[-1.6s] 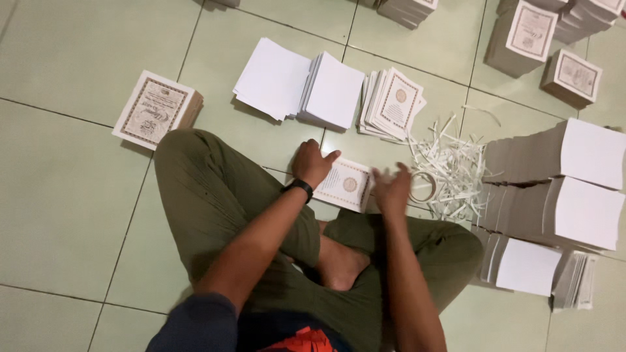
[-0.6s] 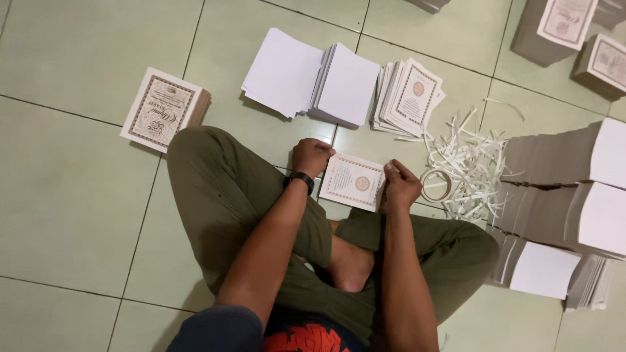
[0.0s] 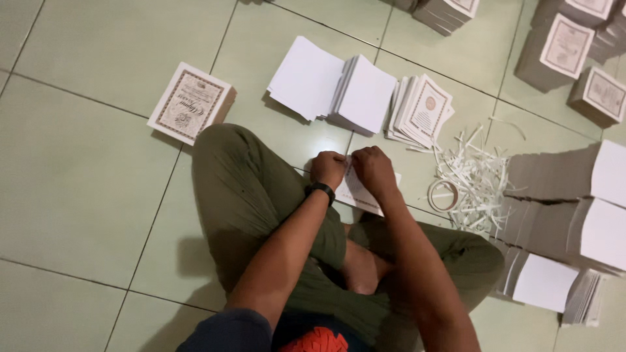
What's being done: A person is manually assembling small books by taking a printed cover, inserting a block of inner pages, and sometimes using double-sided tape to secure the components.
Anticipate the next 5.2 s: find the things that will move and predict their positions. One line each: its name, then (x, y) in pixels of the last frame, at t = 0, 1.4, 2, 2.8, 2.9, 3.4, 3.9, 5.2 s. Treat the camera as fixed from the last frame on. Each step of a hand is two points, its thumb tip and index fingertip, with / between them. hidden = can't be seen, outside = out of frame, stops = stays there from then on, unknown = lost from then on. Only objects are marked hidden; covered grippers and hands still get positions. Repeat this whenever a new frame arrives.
folded white sheet with ornate gold print inside: (366, 94) (366, 94) (366, 94) (366, 94) (366, 94) (366, 94) (371, 95) (372, 256)
white tape backing strip: hidden hidden hidden (541, 169) (542, 182) (487, 196) (484, 193) hidden
left hand: (345, 162)/(348, 159) (341, 158)/(346, 159) (339, 159)/(345, 159) (339, 159)/(347, 158) (336, 157)/(335, 164) (340, 121)/(352, 101) (351, 112)/(355, 94) (353, 231)/(356, 220)
right hand: (354, 161)/(353, 156) (352, 155)/(357, 159) (346, 157)/(351, 156) (558, 168)/(561, 163) (546, 175)/(548, 175) (499, 184)/(481, 201) (492, 184)/(491, 187) (383, 276)/(393, 259)

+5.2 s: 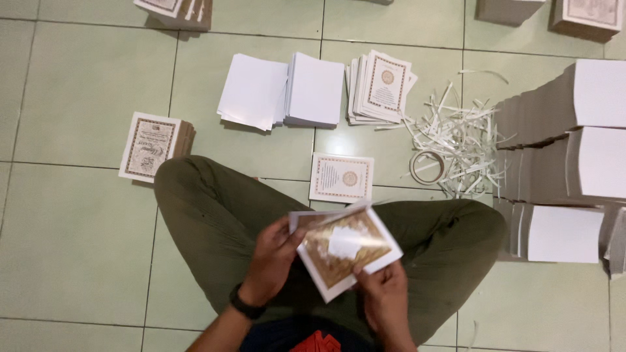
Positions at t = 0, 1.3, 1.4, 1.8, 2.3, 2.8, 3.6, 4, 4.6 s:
folded white sheet with ornate gold print inside: (345, 249) (322, 216) (322, 216) (336, 252) (342, 212) (345, 186) (345, 180) stops
left hand: (306, 230)/(312, 219) (281, 225)/(278, 214) (281, 224)/(280, 211) (296, 239)/(296, 238) (316, 182)/(311, 175) (316, 168)/(308, 162) stops
right hand: (356, 268)/(368, 247) (353, 270)/(367, 244) (353, 271)/(366, 246) (345, 277)/(361, 250) (373, 199)/(385, 186) (370, 174)/(377, 169) (370, 170)/(375, 165) stops

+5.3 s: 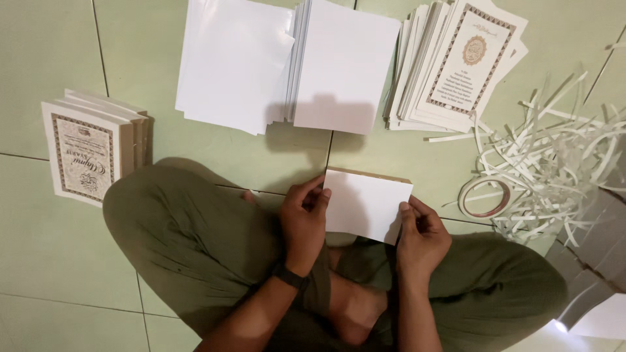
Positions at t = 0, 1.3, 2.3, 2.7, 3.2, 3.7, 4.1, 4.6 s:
folded white sheet with ornate gold print inside: (366, 206) (367, 194) (372, 193) (369, 199) (366, 203) (363, 201) (365, 209) (366, 194)
left hand: (327, 190)/(322, 178) (328, 177)/(327, 163) (333, 185)/(332, 173) (342, 173)/(331, 164) (343, 172)/(332, 170) (342, 169)/(330, 172) (362, 184)/(329, 180) (342, 160)/(332, 169)
right hand: (404, 203)/(411, 198) (404, 213)/(408, 197) (414, 194)/(421, 185) (409, 174)/(428, 168) (381, 177)/(420, 180) (394, 169)/(418, 180) (373, 170)/(419, 182) (410, 162)/(417, 173)

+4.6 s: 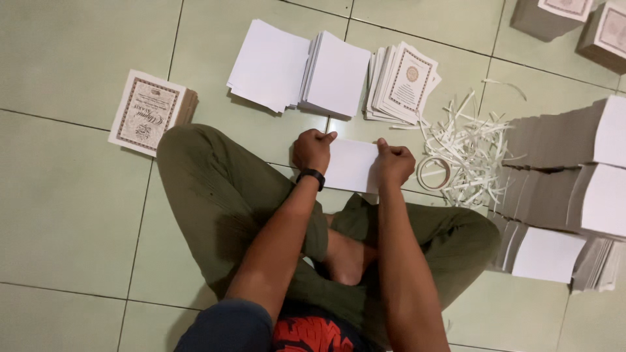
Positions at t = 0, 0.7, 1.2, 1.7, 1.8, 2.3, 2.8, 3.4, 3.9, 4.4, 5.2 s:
book block with bordered title page: hidden (361, 166) (393, 258) (402, 297) (399, 296) (377, 305) (390, 279) (424, 299) (455, 330) (536, 302) (563, 258)
folded white sheet with ornate gold print inside: (351, 165) (360, 165) (388, 269) (408, 311) (406, 312) (375, 311) (391, 282) (427, 301) (457, 333) (539, 305) (567, 259)
left hand: (335, 134)/(327, 143) (322, 161)/(322, 154) (372, 277)/(378, 248) (401, 346)/(401, 307) (400, 341)/(393, 296) (379, 291)/(385, 285) (363, 282)/(363, 269) (396, 306)/(392, 300) (459, 310)/(450, 299) (518, 314)/(513, 279) (535, 266)/(533, 250)
right hand: (380, 141)/(385, 151) (386, 181)/(407, 160) (413, 276)/(447, 243) (426, 314)/(464, 286) (425, 311)/(459, 284) (419, 304)/(425, 296) (441, 267)/(456, 244) (488, 297)/(485, 262) (477, 344)/(473, 314) (549, 331)/(561, 318) (561, 270)/(568, 262)

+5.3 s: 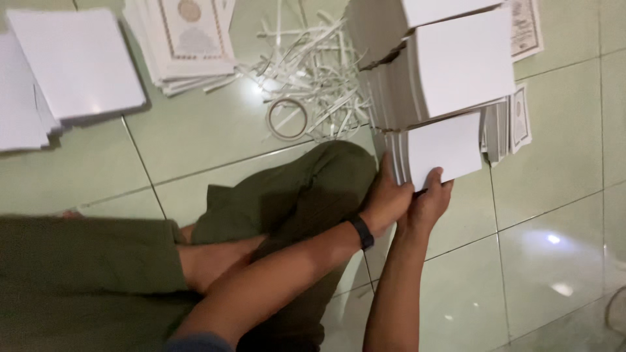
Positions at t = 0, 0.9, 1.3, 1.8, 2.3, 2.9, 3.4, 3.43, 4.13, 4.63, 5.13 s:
book block with bordered title page: (442, 151) (439, 146) (439, 146) (439, 146) (439, 146) (439, 154) (438, 156) (438, 155) (437, 156) (427, 168) (428, 155)
folded white sheet with ornate gold print inside: (445, 150) (442, 144) (442, 144) (442, 144) (442, 144) (442, 153) (441, 155) (441, 154) (440, 155) (432, 165) (434, 153)
left hand: (417, 180)/(393, 145) (334, 265)/(344, 264) (340, 263)/(344, 265) (348, 265)/(355, 261) (375, 251)/(370, 216) (426, 165)/(377, 155) (418, 164)/(375, 154) (418, 164)/(375, 154) outside outside outside
right hand: (444, 169)/(450, 160) (387, 172)/(413, 154) (382, 161)/(417, 152) (464, 167)/(506, 168) (453, 143)/(501, 137) (467, 140)/(450, 151) (477, 135)/(460, 145) (489, 144)/(469, 147) (478, 168)/(446, 145) (473, 156)/(442, 152) (488, 164)/(453, 144)

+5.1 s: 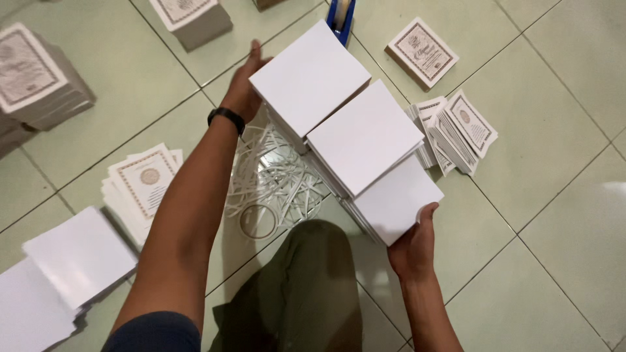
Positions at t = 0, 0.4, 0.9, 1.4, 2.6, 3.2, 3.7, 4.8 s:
left hand: (260, 45)/(281, 64) (160, 271)/(162, 257) outside outside outside outside outside outside
right hand: (437, 206)/(407, 191) (319, 277)/(342, 243) (248, 278)/(282, 264) (232, 308)/(264, 292) (235, 310)/(265, 297) (224, 319)/(235, 294) outside outside

